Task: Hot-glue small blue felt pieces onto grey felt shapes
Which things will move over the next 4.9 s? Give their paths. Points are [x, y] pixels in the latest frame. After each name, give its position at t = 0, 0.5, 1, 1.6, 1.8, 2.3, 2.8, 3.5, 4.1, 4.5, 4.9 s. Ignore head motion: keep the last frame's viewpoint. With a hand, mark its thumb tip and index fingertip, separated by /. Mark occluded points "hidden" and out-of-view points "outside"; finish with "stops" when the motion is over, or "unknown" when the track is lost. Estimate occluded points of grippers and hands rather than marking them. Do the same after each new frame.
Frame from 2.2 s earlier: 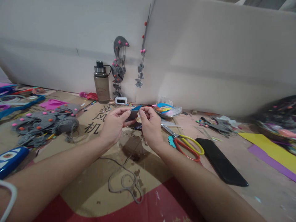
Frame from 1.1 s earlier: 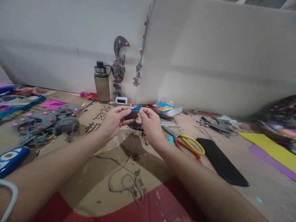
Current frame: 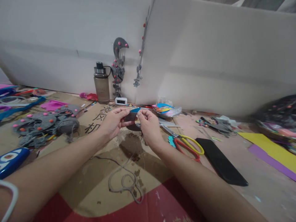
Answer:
left hand: [131, 111]/[130, 112] [134, 117]/[130, 114] [131, 114]/[131, 113] stops
right hand: [139, 112]/[137, 115] [135, 113]/[134, 114] [135, 114]/[131, 115] [136, 115]/[136, 114] [136, 115]/[136, 115] [136, 116]/[136, 113] stops

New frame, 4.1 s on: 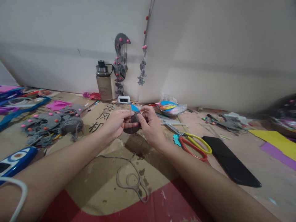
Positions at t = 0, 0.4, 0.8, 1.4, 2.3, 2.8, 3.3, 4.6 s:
grey and blue felt piece: [134, 117] [135, 116] [135, 115] [135, 115] [136, 113] [125, 107] [117, 105] [126, 111]
blue hot glue gun: [141, 126] [141, 126] [141, 126] [141, 126] [141, 126] [141, 126] [141, 126] [153, 115]
grey yarn strand: [132, 179] [131, 179] [132, 179] [132, 178] [131, 178] [132, 177] [131, 175] [129, 173]
left hand: [134, 114]/[136, 113] [135, 113]/[135, 113] [135, 113]/[136, 112] [135, 113]/[136, 113] [136, 111]/[135, 111] [124, 104]/[123, 106] [116, 102]/[114, 103] [125, 109]/[122, 109]
right hand: [139, 115]/[140, 111] [139, 115]/[140, 112] [139, 115]/[141, 115] [139, 115]/[140, 113] [143, 111]/[143, 113] [131, 120]/[129, 124] [144, 117]/[145, 118] [147, 125]/[146, 119]

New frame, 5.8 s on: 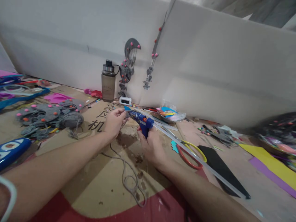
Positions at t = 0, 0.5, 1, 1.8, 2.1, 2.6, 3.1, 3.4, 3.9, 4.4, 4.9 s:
grey and blue felt piece: [127, 112] [128, 113] [128, 112] [126, 110] [129, 104] [145, 114] [145, 116] [145, 118] [146, 119] [144, 121] [144, 122]
blue hot glue gun: [143, 120] [143, 120] [145, 120] [145, 124] [144, 125] [154, 133] stops
left hand: [129, 111]/[127, 111] [130, 112]/[129, 112] [130, 111]/[127, 112] [126, 108]/[124, 109] [129, 103]/[127, 103] [143, 117]/[145, 112] [146, 116]/[145, 116] [147, 117]/[146, 117] [148, 119]/[147, 119] [147, 120]/[146, 120] [146, 122]/[146, 122]

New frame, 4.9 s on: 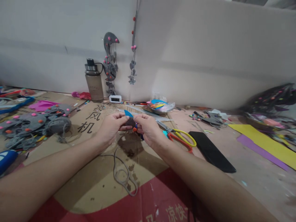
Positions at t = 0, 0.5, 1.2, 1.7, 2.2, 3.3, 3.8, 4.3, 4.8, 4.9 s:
left hand: [131, 117]/[132, 117] [133, 118]/[133, 119] [132, 120]/[132, 120] [131, 121]/[132, 121] [131, 121]/[131, 121] [132, 121]/[132, 122] [132, 121]/[132, 122] [130, 121]/[130, 120] [129, 120]/[128, 122] [129, 120]/[128, 121]

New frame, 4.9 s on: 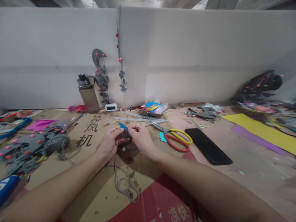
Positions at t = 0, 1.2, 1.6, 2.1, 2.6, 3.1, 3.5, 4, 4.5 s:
grey and blue felt piece: [125, 131] [125, 133] [124, 132] [126, 128] [124, 126] [127, 128] [127, 130] [122, 126] [109, 113]
left hand: [125, 129]/[124, 130] [126, 129]/[125, 131] [125, 129]/[125, 130] [130, 135]/[125, 130] [128, 131]/[122, 127] [126, 126]/[125, 125] [126, 126]/[127, 123] [121, 123]/[122, 122] [109, 112]/[109, 111]
right hand: [129, 130]/[129, 131] [128, 129]/[129, 132] [128, 128]/[128, 131] [129, 127]/[129, 130] [128, 128]/[126, 130] [128, 128]/[125, 127] [128, 129]/[124, 127] [125, 131]/[122, 130] [134, 133]/[140, 135]

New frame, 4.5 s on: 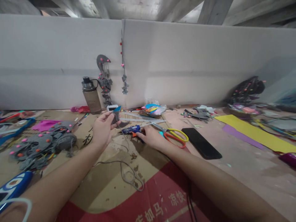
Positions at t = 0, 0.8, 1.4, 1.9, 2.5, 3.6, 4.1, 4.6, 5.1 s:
grey and blue felt piece: [116, 114] [119, 123] [122, 124] [122, 123] [122, 123] [122, 124] [122, 123] [122, 122] [119, 119]
blue hot glue gun: [133, 130] [140, 121] [139, 125] [139, 126] hidden [139, 126] [141, 126] [142, 125] [143, 122]
left hand: [116, 113]/[115, 112] [119, 121]/[118, 121] [122, 122]/[122, 121] [122, 122]/[122, 121] [123, 122]/[122, 122] [123, 122]/[122, 122] [123, 122]/[122, 122] [122, 122]/[122, 122] [118, 119]/[119, 118]
right hand: [137, 132]/[142, 133] [138, 130]/[138, 126] [138, 133]/[137, 130] [138, 133]/[137, 130] unknown

